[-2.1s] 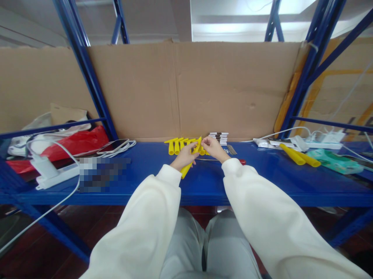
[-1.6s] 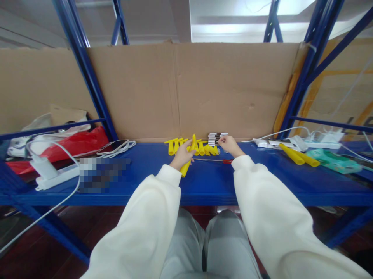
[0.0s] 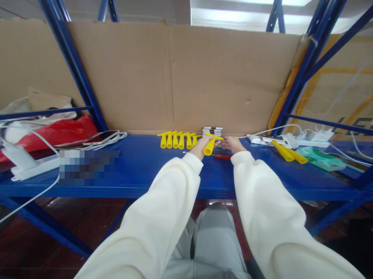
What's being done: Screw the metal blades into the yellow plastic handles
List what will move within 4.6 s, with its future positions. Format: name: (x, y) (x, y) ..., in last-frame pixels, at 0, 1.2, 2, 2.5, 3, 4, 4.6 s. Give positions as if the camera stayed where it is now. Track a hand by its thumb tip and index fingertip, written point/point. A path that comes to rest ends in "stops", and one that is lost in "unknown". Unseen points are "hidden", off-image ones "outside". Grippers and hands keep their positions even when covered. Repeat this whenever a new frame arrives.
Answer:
yellow plastic scraper handle: (210, 144) (186, 148) (185, 149) (185, 149) (185, 149) (187, 149) (184, 145)
small yellow plastic clamp plate: hidden hidden hidden hidden hidden (207, 143) (215, 133)
thin metal blade: hidden (212, 143) (225, 143) (225, 143) (225, 143) hidden hidden
left hand: (214, 136)/(214, 133) (191, 148)/(203, 144) (191, 148)/(203, 143) (191, 149)/(204, 143) (191, 149)/(204, 142) (194, 149)/(205, 145) (188, 144)/(197, 138)
right hand: (223, 138)/(221, 138) (207, 144)/(207, 146) (223, 142)/(229, 143) (224, 143)/(230, 143) (223, 141)/(229, 143) (209, 147)/(199, 139) (212, 136)/(209, 134)

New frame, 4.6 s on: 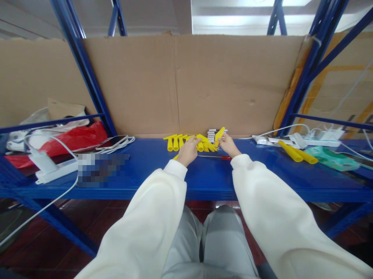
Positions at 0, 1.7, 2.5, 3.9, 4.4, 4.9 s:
yellow plastic scraper handle: (190, 148) (203, 130) (166, 141) stops
small yellow plastic clamp plate: (220, 136) (216, 147) stops
left hand: (194, 147)/(202, 140) (191, 141)/(191, 134) (167, 145)/(166, 140) (171, 144)/(168, 143) (177, 136)/(179, 132) (184, 140)/(188, 137)
right hand: (217, 138)/(214, 136) (228, 129)/(228, 128) (223, 130)/(224, 130) (222, 132)/(221, 131) (260, 137)/(264, 135) (282, 152)/(286, 149)

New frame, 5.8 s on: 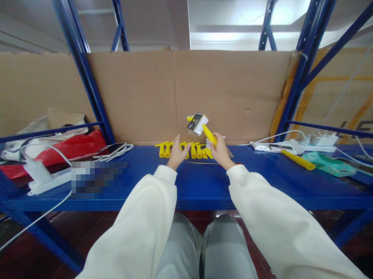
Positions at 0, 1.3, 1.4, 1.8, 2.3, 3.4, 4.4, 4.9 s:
yellow plastic scraper handle: (206, 131) (198, 149) (201, 149) (196, 147) (192, 145) hidden (176, 142) (177, 142)
black and white cardboard sleeve: (198, 123) (195, 144) (196, 144) (194, 144) (195, 143) (196, 145) (214, 133) (214, 135)
left hand: (189, 144)/(183, 134) (192, 144)/(196, 144) (192, 145)/(195, 145) (188, 141)/(193, 142) (179, 135)/(189, 138) unknown
right hand: (210, 140)/(211, 131) (200, 148)/(202, 140) (202, 146)/(202, 141) (203, 146)/(206, 150) (203, 146)/(208, 149) (207, 143)/(210, 146) (221, 137)/(223, 135) (220, 136)/(220, 134)

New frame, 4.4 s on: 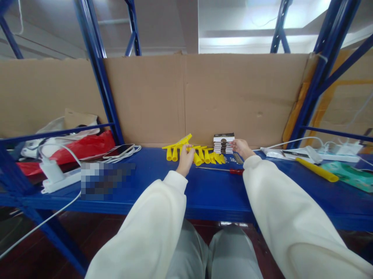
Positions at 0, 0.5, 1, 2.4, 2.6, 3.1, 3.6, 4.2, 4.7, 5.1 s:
yellow plastic scraper handle: (186, 146) (187, 147) (189, 149) (193, 164) (193, 165) (192, 166) (193, 165) (193, 166) (193, 168) (193, 170)
red-handled screwdriver: (228, 170) (228, 170) (228, 170) (233, 171) (233, 169) (233, 163) (234, 159) (234, 160) (234, 161) (234, 163)
left hand: (193, 151)/(192, 147) (194, 151)/(193, 147) (195, 150)/(191, 147) (199, 160)/(199, 156) (199, 162)/(199, 158) (198, 164)/(198, 161) (199, 164)/(198, 162) (198, 165)/(198, 162) stops
right hand: (231, 142)/(233, 140) (229, 141)/(230, 139) (231, 143)/(235, 139) (234, 175)/(236, 170) (233, 172)/(237, 168) unknown

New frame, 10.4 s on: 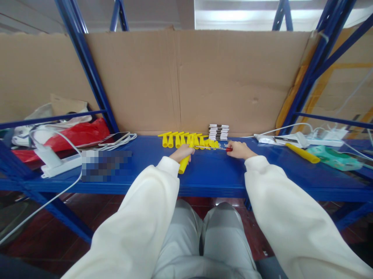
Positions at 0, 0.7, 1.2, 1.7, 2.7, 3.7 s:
yellow plastic scraper handle: (186, 156) (186, 156) (186, 156) (191, 156) (208, 157) (207, 157)
red-handled screwdriver: (227, 150) (227, 149) (228, 149) (223, 154) (219, 152) (219, 152)
left hand: (193, 154)/(194, 153) (193, 154)/(194, 152) (193, 153)/(194, 152) (198, 151)/(202, 148) (215, 156)/(218, 153) (214, 156)/(216, 154)
right hand: (229, 152)/(227, 150) (229, 152)/(228, 151) (229, 152)/(228, 152) (224, 156)/(221, 155) (219, 146)/(218, 147) (229, 146)/(225, 147)

